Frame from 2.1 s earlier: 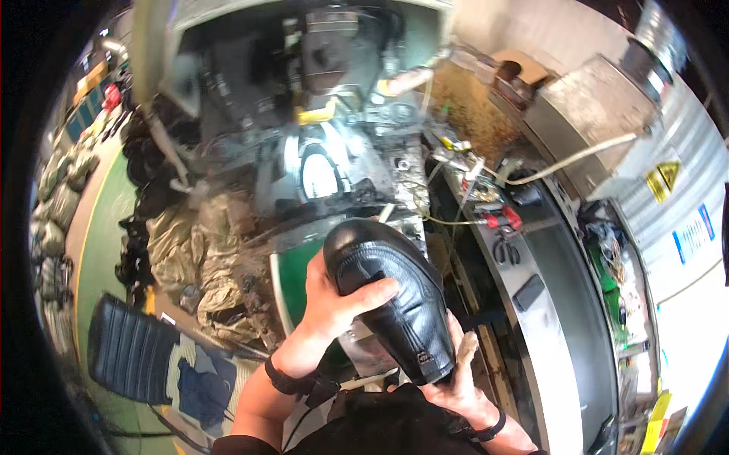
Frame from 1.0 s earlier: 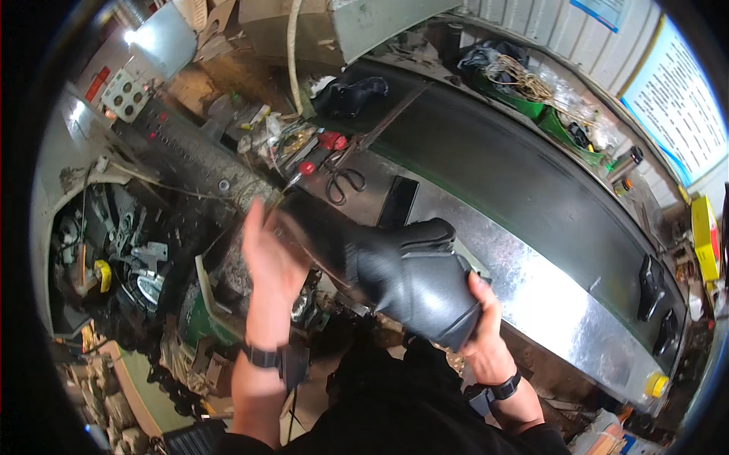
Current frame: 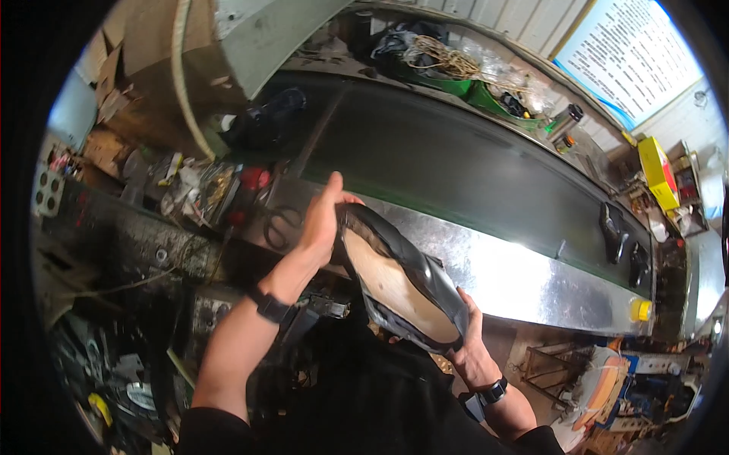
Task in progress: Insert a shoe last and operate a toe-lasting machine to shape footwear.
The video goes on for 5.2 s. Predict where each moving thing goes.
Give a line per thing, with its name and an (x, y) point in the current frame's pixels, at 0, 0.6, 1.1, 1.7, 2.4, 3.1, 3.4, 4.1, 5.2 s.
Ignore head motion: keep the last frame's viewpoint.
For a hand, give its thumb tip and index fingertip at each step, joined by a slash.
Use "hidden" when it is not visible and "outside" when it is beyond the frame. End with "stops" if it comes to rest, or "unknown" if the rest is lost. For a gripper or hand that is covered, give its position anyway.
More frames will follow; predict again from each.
black leather shoe on a last: (401, 279) (432, 281) (572, 291) (599, 292) stops
black leather shoe upper: (271, 117) (271, 117) (271, 117) (271, 117) (362, 183) (431, 215) (462, 238) (479, 267) (487, 291)
green shoe last with white insole: (228, 122) (228, 122) (228, 122) (228, 122) (251, 118) (273, 115) (296, 115) (303, 118) (423, 259)
left hand: (335, 176)/(360, 204) (409, 225)/(411, 213) (346, 281)/(334, 251) (337, 268)/(328, 251) (265, 117)/(251, 101) (263, 146)/(259, 133) (293, 141)/(285, 124) (304, 126)/(300, 121) (426, 241)/(397, 231)
right hand: (457, 288)/(426, 289) (464, 295)/(440, 285) (597, 315)/(586, 309) (428, 309)/(435, 270) (398, 190)/(423, 190) (466, 240)/(477, 230) (496, 275)/(504, 264) (509, 325)/(514, 311) (527, 319)/(527, 307)

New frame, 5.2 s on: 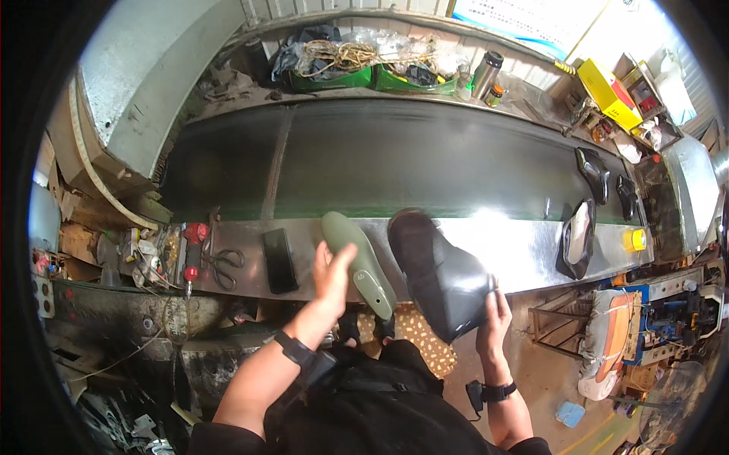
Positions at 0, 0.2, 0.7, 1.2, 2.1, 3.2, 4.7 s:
black leather shoe upper: (440, 276) (366, 285) (363, 269) (373, 284) (246, 417) (193, 443) (191, 434)
green shoe last with white insole: (359, 264) (336, 222) (381, 303) (393, 321) (315, 453) outside (236, 443)
left hand: (351, 246)/(331, 242) (331, 223)/(342, 237) (331, 207)/(328, 216) (357, 241)/(336, 240) (180, 411)/(180, 404) outside/(196, 454) outside
right hand: (489, 296)/(489, 281) (405, 353)/(402, 329) (372, 333)/(403, 282) (391, 339)/(407, 303) (237, 410)/(221, 383) (186, 436)/(185, 432) (190, 396)/(192, 382)

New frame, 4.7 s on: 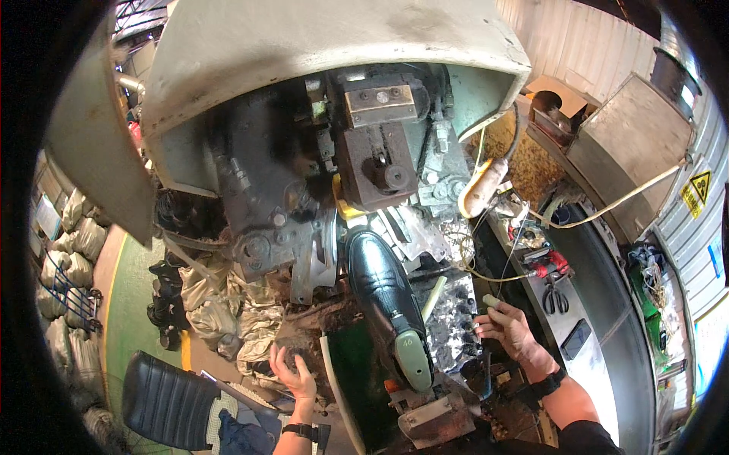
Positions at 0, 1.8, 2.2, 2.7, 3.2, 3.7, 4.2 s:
black leather shoe upper: (383, 293) (387, 298) (389, 297) (396, 312) (396, 312) (396, 312) (396, 292)
green shoe last with white insole: (411, 357) (391, 342) (395, 343) (410, 360) (410, 360) (410, 360) (436, 335)
left hand: (296, 357)/(284, 348) (417, 342)/(365, 313) (416, 342)/(361, 315) (351, 347)/(345, 333) (333, 343)/(330, 334) (343, 355)/(336, 329) (329, 352)/(321, 335)
right hand: (492, 308)/(486, 303) (441, 335)/(438, 325) (440, 334)/(439, 328) (445, 329)/(444, 328) (450, 330)/(449, 326) (437, 348)/(450, 312) (424, 364)/(454, 306)

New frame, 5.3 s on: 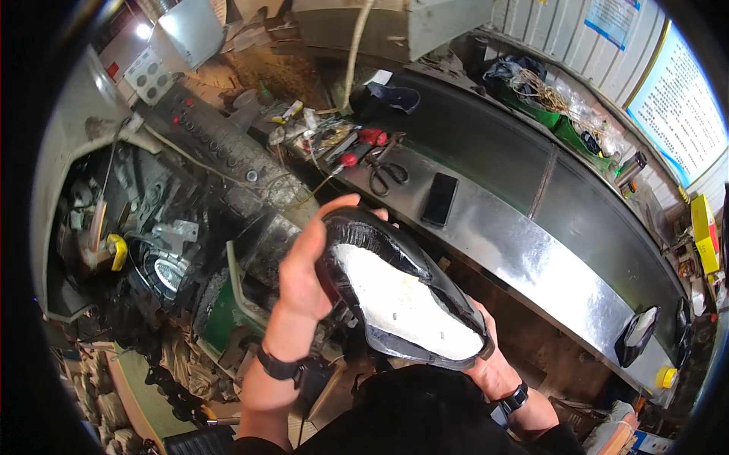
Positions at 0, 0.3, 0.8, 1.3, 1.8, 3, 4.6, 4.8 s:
black leather shoe upper: (404, 290) (471, 244) (492, 237) (506, 235) (512, 246) (626, 312) stops
green shoe last with white insole: (404, 305) (463, 263) (487, 241) (511, 220) (520, 229) hidden hidden hidden
black leather shoe upper: (394, 98) (394, 98) (394, 98) (394, 98) (394, 98) (410, 107) (553, 270) (550, 270)
left hand: (309, 208)/(358, 207) (397, 147)/(413, 173) (439, 147)/(452, 169) (475, 151)/(484, 157) (487, 162)/(498, 166) (394, 125)/(403, 110) unknown
right hand: (467, 296)/(439, 295) (515, 269)/(490, 269) (536, 265)/(513, 265) (546, 275)/(529, 262) (553, 282)/(535, 271) (534, 325)/(553, 293) (562, 311)/(557, 303) (561, 308)/(553, 298)

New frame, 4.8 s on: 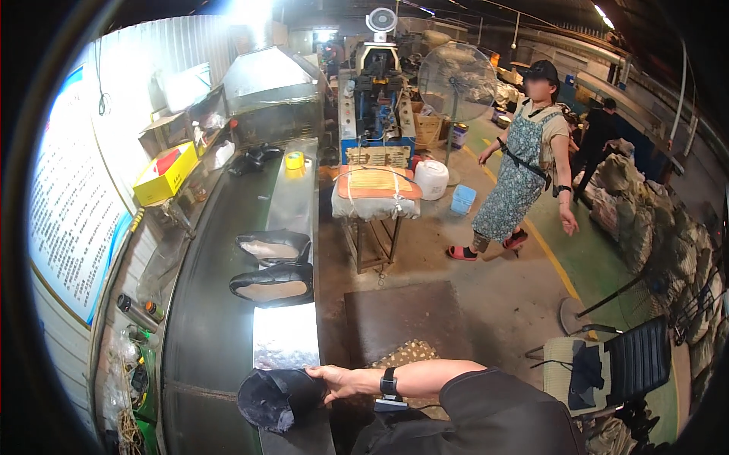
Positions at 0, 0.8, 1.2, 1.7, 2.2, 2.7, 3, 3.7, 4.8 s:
black leather shoe upper: (280, 398) (260, 396) (274, 454) (297, 448) outside outside hidden hidden hidden
green shoe last with white insole: hidden outside (306, 444) (333, 438) outside outside outside hidden hidden
right hand: (305, 370)/(300, 379) (308, 348)/(296, 343) (357, 437)/(324, 423) (375, 424)/(332, 411) (367, 436)/(310, 418) outside outside unknown

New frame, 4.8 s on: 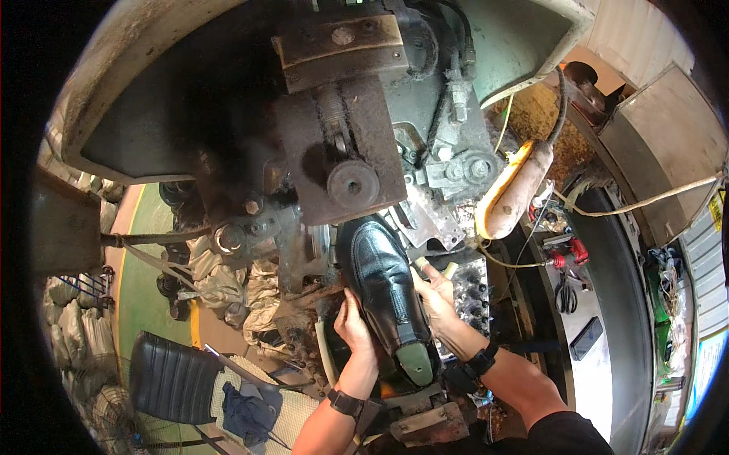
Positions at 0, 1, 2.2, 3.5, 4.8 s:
green shoe last with white insole: (415, 362) (414, 357) (396, 341) (383, 346) (394, 338)
left hand: (345, 290)/(360, 285) (307, 350)/(293, 339) (428, 344)/(366, 315) (409, 348)/(354, 320) (406, 341)/(364, 315)
right hand: (410, 269)/(408, 258) (391, 368)/(439, 307) (452, 326)/(453, 304) (446, 326)/(449, 318) (462, 316)/(461, 301)

